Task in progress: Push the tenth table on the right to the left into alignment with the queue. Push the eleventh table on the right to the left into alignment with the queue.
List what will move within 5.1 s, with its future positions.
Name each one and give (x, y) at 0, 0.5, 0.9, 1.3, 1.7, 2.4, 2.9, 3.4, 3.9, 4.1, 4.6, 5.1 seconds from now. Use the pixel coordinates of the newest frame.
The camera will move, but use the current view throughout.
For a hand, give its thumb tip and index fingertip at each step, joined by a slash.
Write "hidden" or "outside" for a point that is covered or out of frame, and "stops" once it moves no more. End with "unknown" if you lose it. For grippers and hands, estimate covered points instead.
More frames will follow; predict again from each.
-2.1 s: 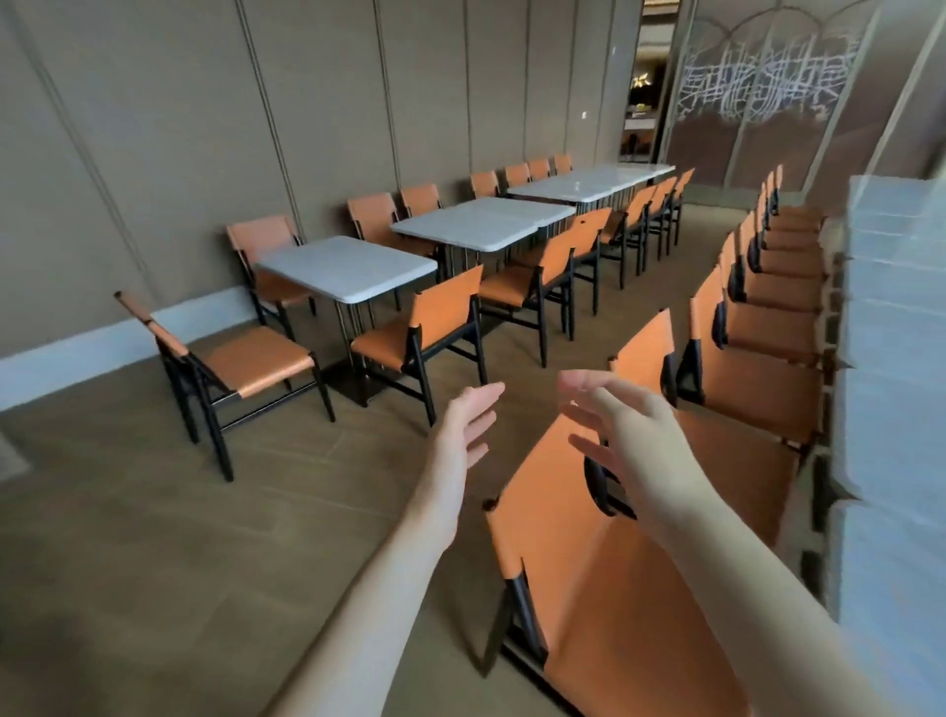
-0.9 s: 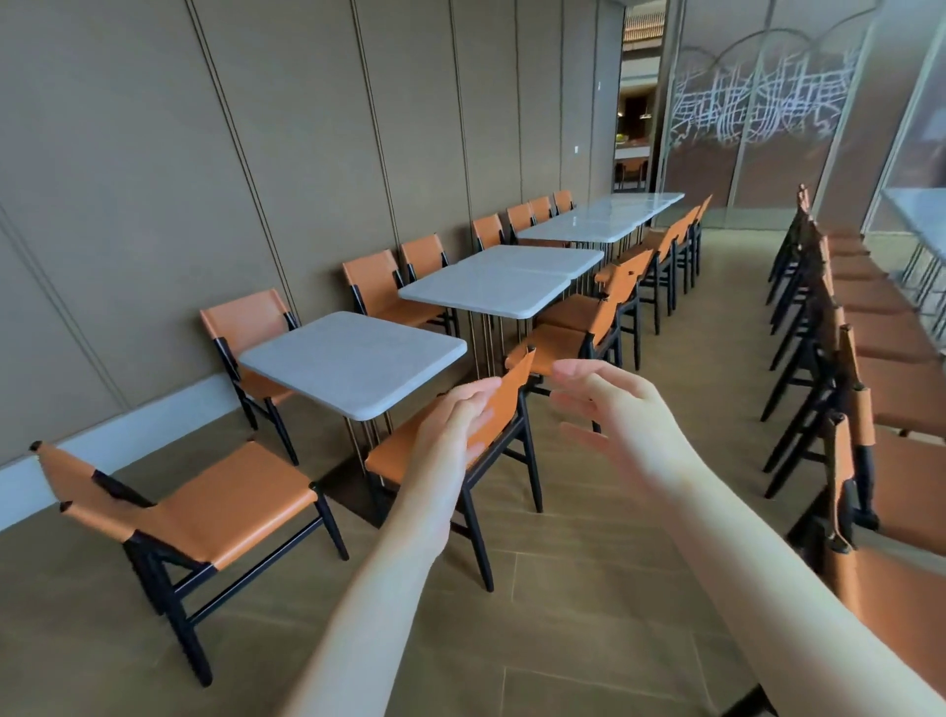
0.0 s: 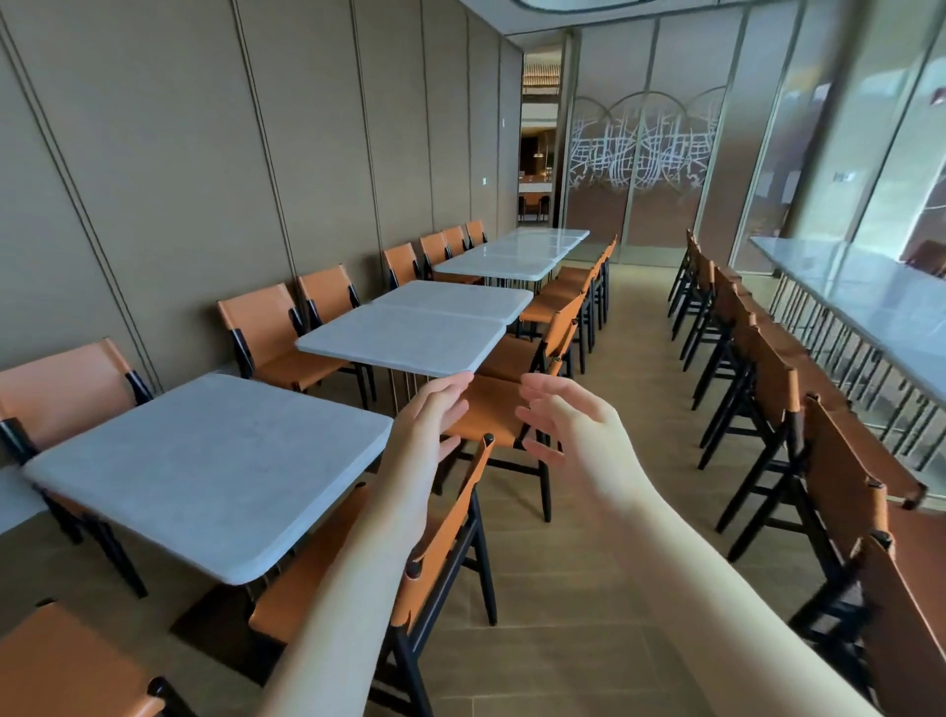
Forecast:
left hand: (454, 385)/(476, 368) (509, 311)/(518, 306) (569, 252)/(571, 252) (579, 232)/(579, 231) (556, 219)/(560, 218) (543, 216)/(552, 214) (586, 211)/(586, 214) (582, 213)/(579, 217) (551, 227)/(551, 232) (536, 239)/(536, 243) (512, 298)/(501, 296) (519, 313)/(501, 315)
right hand: (536, 398)/(516, 377) (561, 327)/(561, 294) (604, 264)/(595, 247) (600, 243)/(594, 226) (573, 224)/(567, 212) (562, 218)/(557, 208) (591, 215)/(586, 208) (585, 222)/(579, 216) (554, 233)/(549, 229) (539, 245)/(536, 241) (515, 293)/(509, 291) (511, 306)/(504, 305)

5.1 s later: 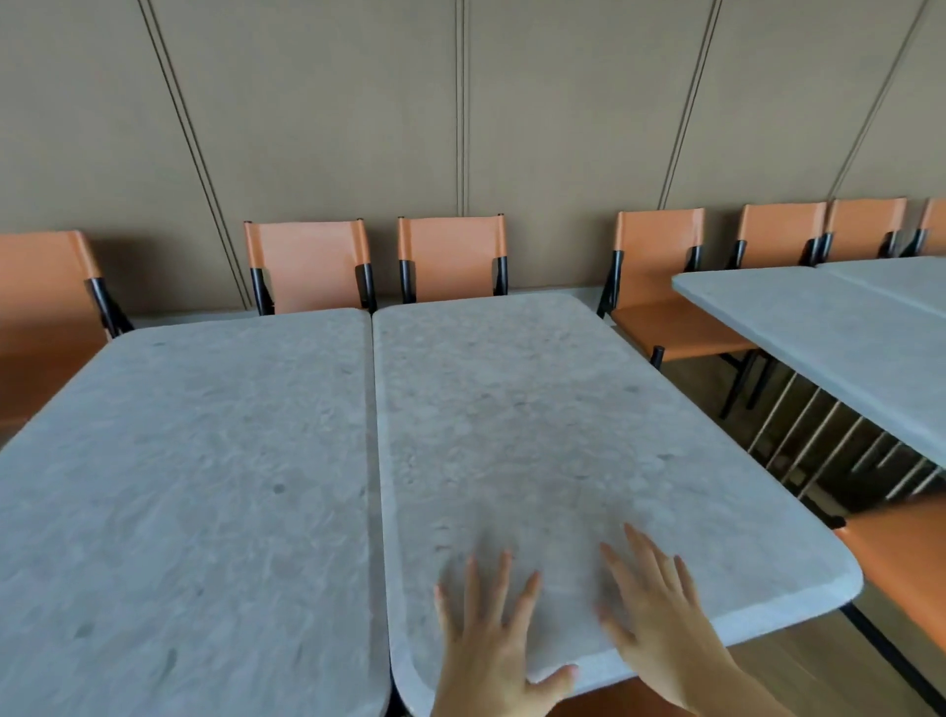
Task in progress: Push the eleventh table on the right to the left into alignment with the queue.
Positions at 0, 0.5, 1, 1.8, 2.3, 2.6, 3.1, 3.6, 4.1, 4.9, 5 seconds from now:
grey marble-top table: (200, 480) (200, 480) (200, 480) (200, 480) (200, 480) (200, 480) (200, 480) (200, 480) (167, 504) (181, 495) (181, 495)
left hand: (574, 702)/(528, 606) (582, 716)/(529, 589) (577, 696)/(531, 565) (577, 671)/(534, 550) (566, 667)/(518, 558) outside/(426, 630) outside outside/(113, 659) outside/(116, 662) outside/(140, 649) outside/(141, 649)
right hand: (603, 613)/(606, 566) (623, 605)/(616, 546) (622, 596)/(621, 534) (617, 582)/(617, 520) (612, 567)/(613, 518) (594, 645)/(604, 602) outside/(360, 706) outside/(270, 647) (211, 699)/(255, 613) (217, 694)/(261, 610) (217, 690)/(261, 608)

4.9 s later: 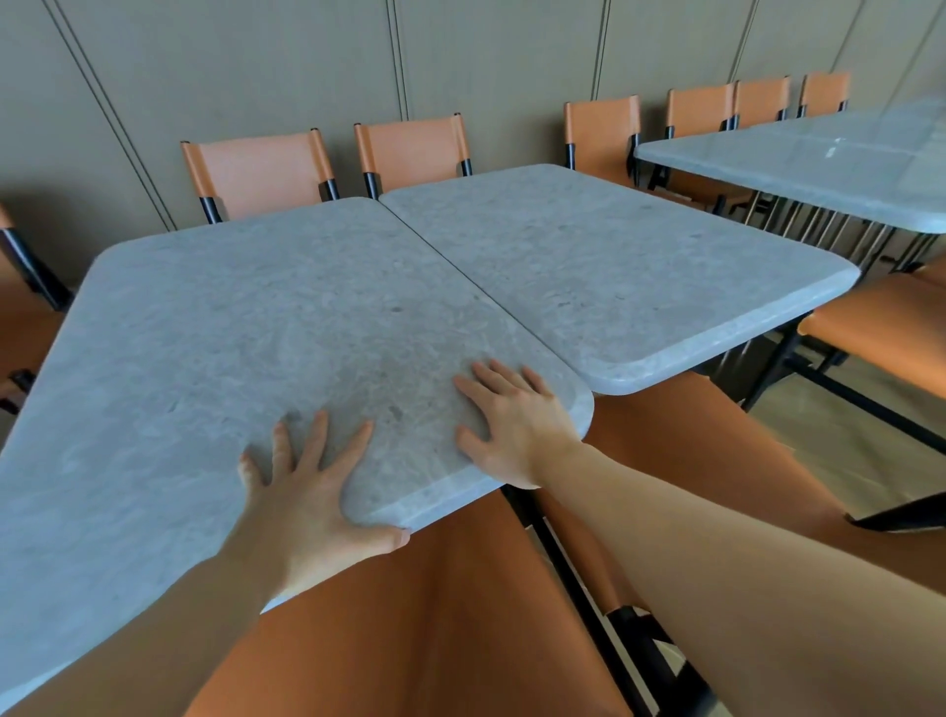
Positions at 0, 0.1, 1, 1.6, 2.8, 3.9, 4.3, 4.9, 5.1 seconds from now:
grey marble-top table: (266, 370) (266, 370) (259, 356) (288, 359) (376, 355) (404, 367) (369, 366) (367, 381) (367, 381)
left hand: (406, 532)/(364, 414) (403, 532)/(366, 413) (398, 501)/(357, 396) (396, 495)/(355, 399) (530, 355)/(559, 332) (525, 361)/(557, 334) (455, 373)/(502, 373) (118, 375)/(175, 356) outside/(44, 321)
right hand: (456, 425)/(456, 370) (455, 423)/(455, 370) (413, 378)/(456, 360) (407, 383)/(462, 370) (527, 369)/(595, 380) (598, 358)/(608, 356) (425, 442)/(438, 477) (157, 483)/(244, 435) (109, 458)/(204, 433)

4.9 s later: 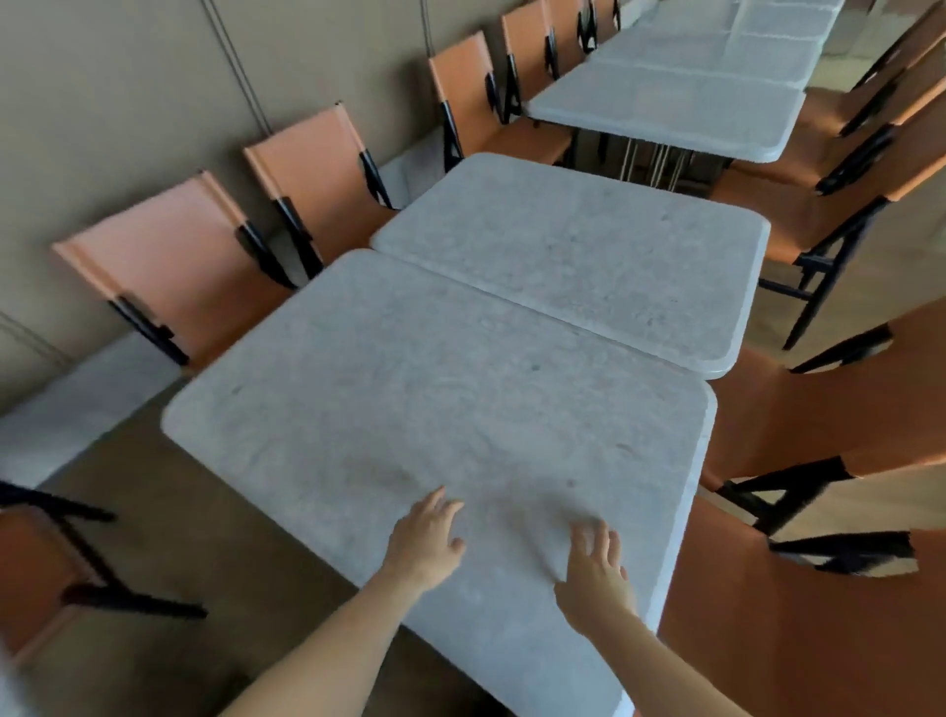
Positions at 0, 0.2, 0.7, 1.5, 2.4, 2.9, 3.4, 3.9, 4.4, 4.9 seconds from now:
grey marble-top table: (451, 429) (451, 429) (451, 429) (451, 429) (451, 429) (463, 416) (464, 421) (454, 457) (455, 463) (462, 453)
left hand: (461, 537)/(461, 498) (338, 570)/(331, 535) (235, 546)/(230, 518) (125, 379)/(139, 361) (305, 268)/(309, 262) (346, 222)/(352, 221) (353, 225)/(364, 226) (354, 247)/(358, 234) (356, 248)/(360, 236) (360, 246)/(364, 259)
right hand: (568, 581)/(581, 521) (528, 588)/(548, 535) (447, 556)/(451, 524) (231, 373)/(245, 351) (322, 338)/(347, 318) (318, 311)/(356, 311) (324, 305)/(360, 306) (270, 306)/(315, 332) (270, 307)/(315, 328) (283, 308)/(314, 302)

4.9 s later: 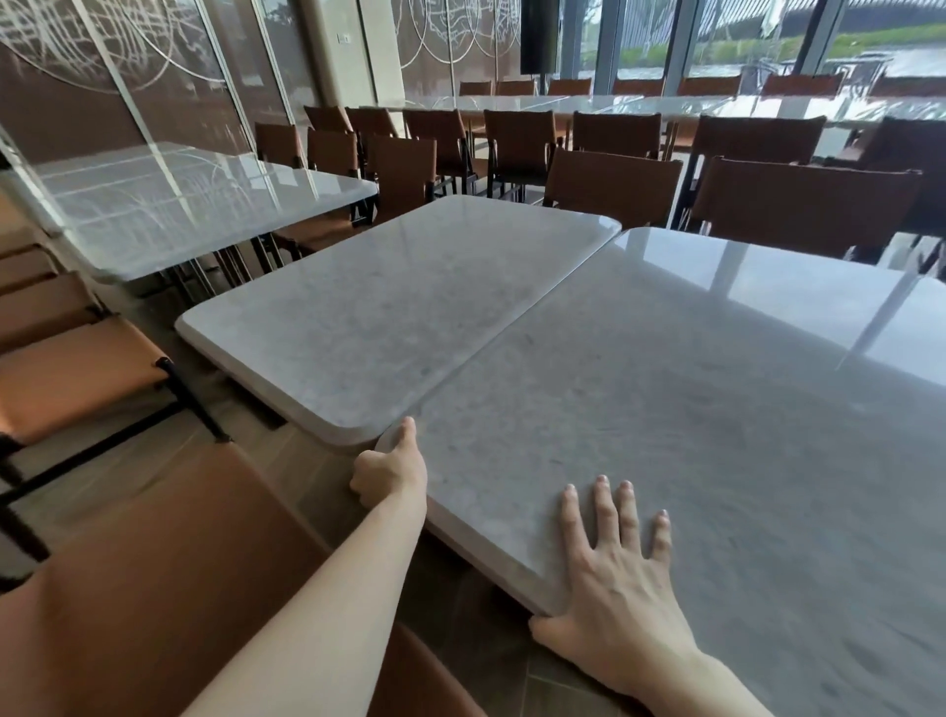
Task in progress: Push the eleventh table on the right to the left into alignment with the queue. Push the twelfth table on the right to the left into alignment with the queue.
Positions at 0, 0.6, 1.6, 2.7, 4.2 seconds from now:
grey marble-top table: (695, 407) (707, 399) (604, 384) stops
left hand: (405, 416)/(388, 458) (405, 415)/(387, 449) (616, 501)/(632, 463) unknown
right hand: (533, 605)/(572, 474) (521, 601)/(569, 472) (784, 692)/(733, 621) unknown

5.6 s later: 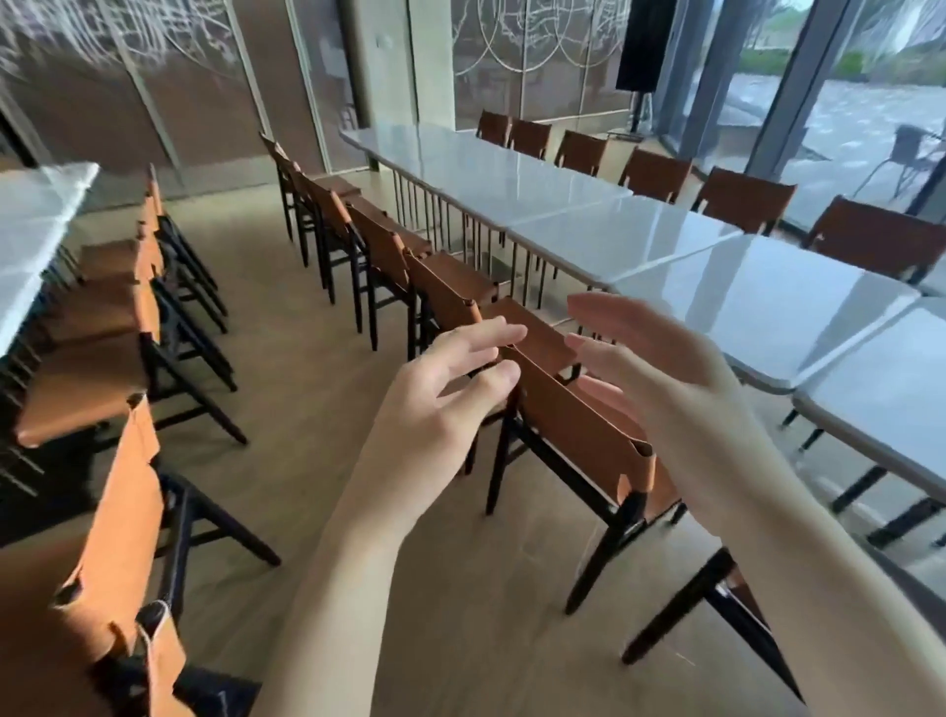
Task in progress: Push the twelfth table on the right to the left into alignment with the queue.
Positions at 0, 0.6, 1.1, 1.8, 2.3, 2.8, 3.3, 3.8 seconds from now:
left hand: (510, 364)/(535, 326) (409, 198)/(414, 188) (286, 186)/(290, 177) (237, 133)/(236, 121) (233, 115)/(230, 105) (177, 120)/(174, 112) (132, 116)/(131, 110) (92, 132)/(90, 127)
right hand: (580, 342)/(563, 290) (442, 180)/(420, 157) (310, 179)/(290, 164) (252, 126)/(237, 115) (239, 111)/(227, 104) (188, 118)/(177, 112) (138, 114)/(127, 108) (110, 114)/(101, 109)

